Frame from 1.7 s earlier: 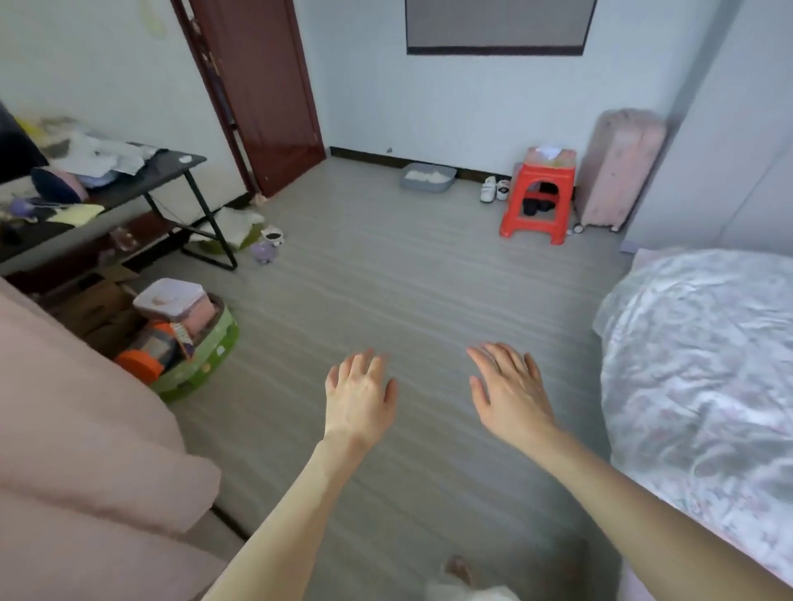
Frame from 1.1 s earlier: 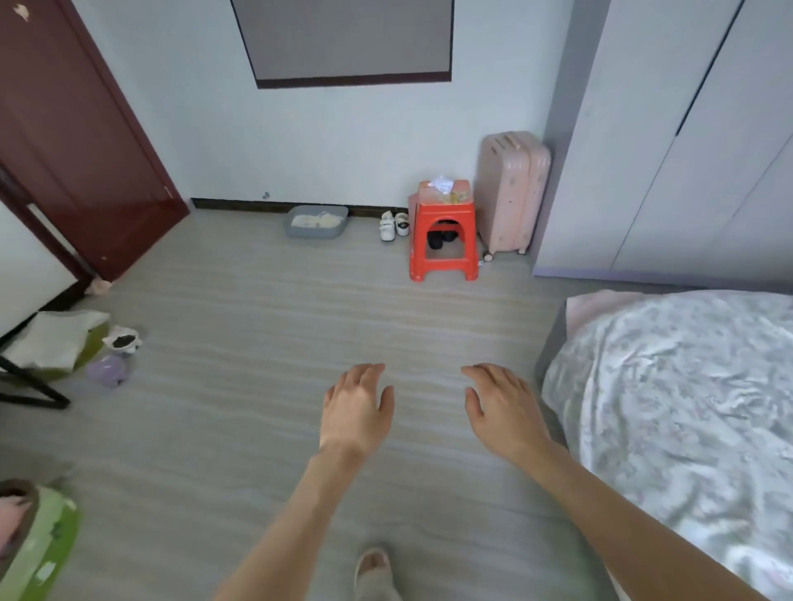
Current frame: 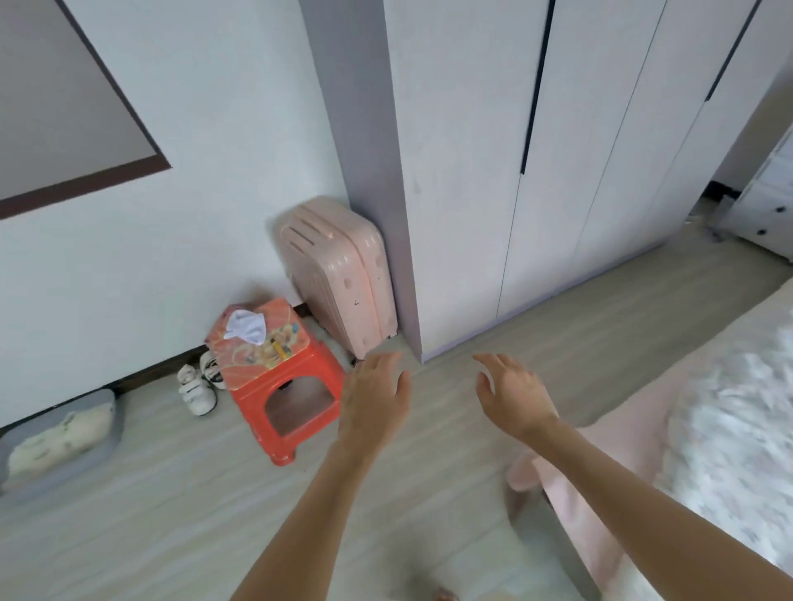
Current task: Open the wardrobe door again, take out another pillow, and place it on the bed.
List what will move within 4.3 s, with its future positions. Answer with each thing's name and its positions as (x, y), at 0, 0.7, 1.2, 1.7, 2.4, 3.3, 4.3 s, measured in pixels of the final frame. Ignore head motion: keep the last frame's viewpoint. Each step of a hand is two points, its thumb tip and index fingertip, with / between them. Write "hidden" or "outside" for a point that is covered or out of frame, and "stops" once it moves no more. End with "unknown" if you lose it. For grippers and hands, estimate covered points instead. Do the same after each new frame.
wardrobe door with long black handle: (657, 136) (657, 136) (657, 136) (657, 136) (621, 5) outside outside
left hand: (399, 371)/(395, 361) (527, 179)/(531, 177) (708, 109)/(710, 107) (789, 38)/(788, 35) outside outside outside
right hand: (481, 373)/(474, 350) (569, 193)/(572, 189) (748, 137)/(749, 136) outside outside outside outside

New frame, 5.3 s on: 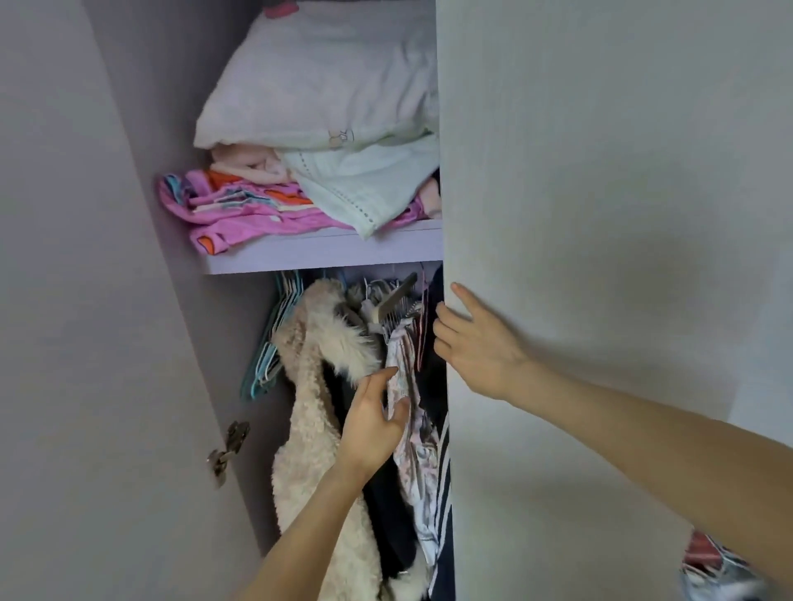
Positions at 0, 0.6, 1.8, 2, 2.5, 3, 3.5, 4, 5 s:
plain light grey wardrobe door: (595, 273) (731, 423) outside stops
pale pink pillow with strawberry patch: (341, 81) (341, 81) (341, 81) (341, 81) (408, 66) (387, 31) (343, 125) (386, 158) (381, 197)
left hand: (405, 394)/(396, 364) (646, 495)/(665, 422) (568, 224)/(587, 191) (446, 145)/(460, 114) (368, 129)/(372, 78) (319, 61)/(330, 43) (370, 215)/(371, 149) (378, 68)/(371, 69) (385, 134)/(385, 137)
right hand: (464, 353)/(440, 328) (699, 567)/(681, 534) (752, 303)/(727, 281) (598, 191)/(589, 165) (461, 119)/(467, 39) (465, 46)/(475, 26) (436, 190)/(449, 170) (428, 80)/(425, 55) (425, 108)/(452, 99)

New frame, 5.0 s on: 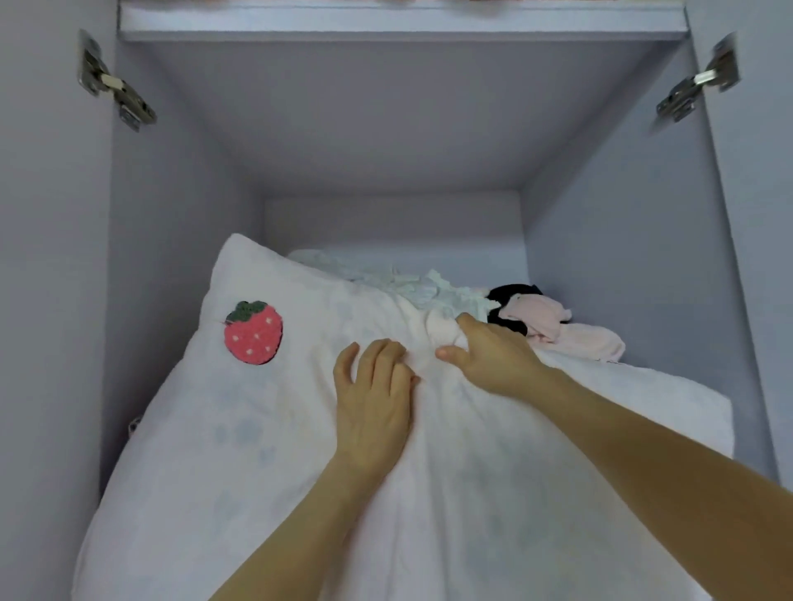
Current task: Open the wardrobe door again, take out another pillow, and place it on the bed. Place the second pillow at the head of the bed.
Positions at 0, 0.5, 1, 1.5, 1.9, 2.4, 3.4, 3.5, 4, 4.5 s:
plain light grey wardrobe door: (756, 223) (756, 223) (756, 223) (756, 223) (756, 223) (756, 223) outside outside outside (639, 552)
pale pink pillow with strawberry patch: (409, 459) outside hidden hidden hidden hidden hidden hidden hidden hidden
left hand: (398, 371)/(399, 375) (468, 451)/(443, 454) outside outside unknown
right hand: (434, 345)/(457, 335) (555, 518)/(565, 511) outside unknown

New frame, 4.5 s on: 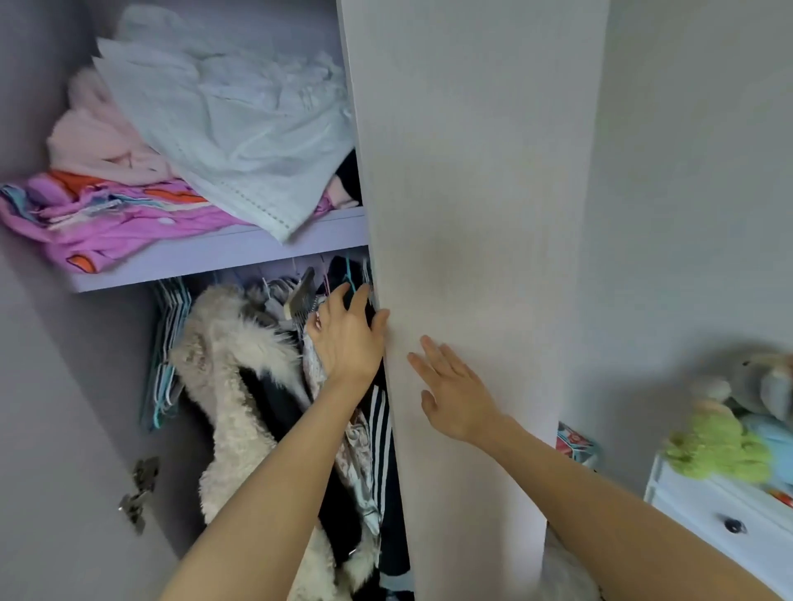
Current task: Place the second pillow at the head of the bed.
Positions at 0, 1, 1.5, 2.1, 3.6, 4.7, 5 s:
wardrobe door with long black handle: (62, 446) outside outside (233, 415) (216, 320) hidden hidden
plain light grey wardrobe door: (471, 260) (480, 321) (480, 321) (480, 321) (480, 321) hidden hidden
left hand: (381, 308)/(362, 282) outside outside (386, 467)/(336, 418) (342, 405)/(334, 353) outside outside
right hand: (423, 386)/(411, 345) outside outside (387, 459)/(378, 406) (389, 391)/(374, 347) unknown

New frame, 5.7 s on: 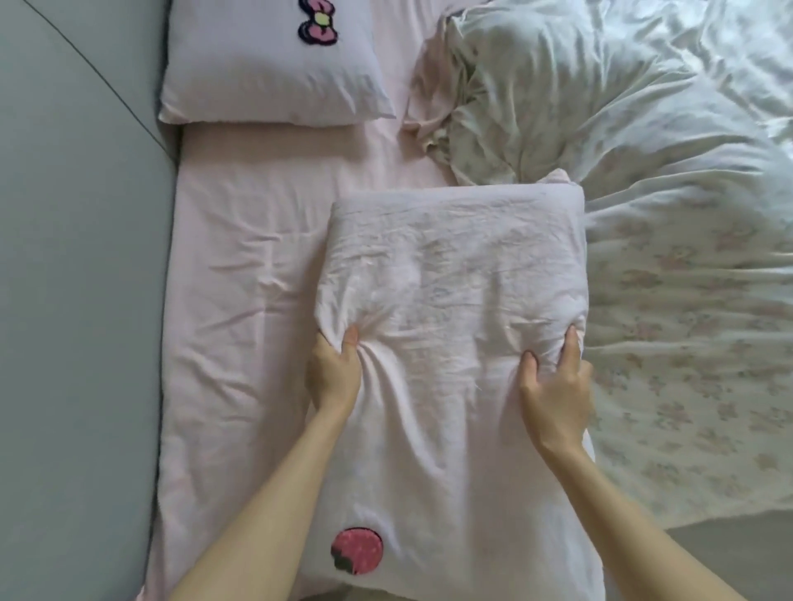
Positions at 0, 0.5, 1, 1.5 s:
pale pink pillow with strawberry patch: (452, 390) (275, 306) (264, 301) (273, 317)
left hand: (348, 324)/(326, 332) (191, 272)/(146, 261) (178, 314)/(134, 315) (264, 367)/(229, 328)
right hand: (530, 351)/(574, 320) (355, 298)/(379, 276) (328, 301)/(364, 269) (320, 365)/(333, 318)

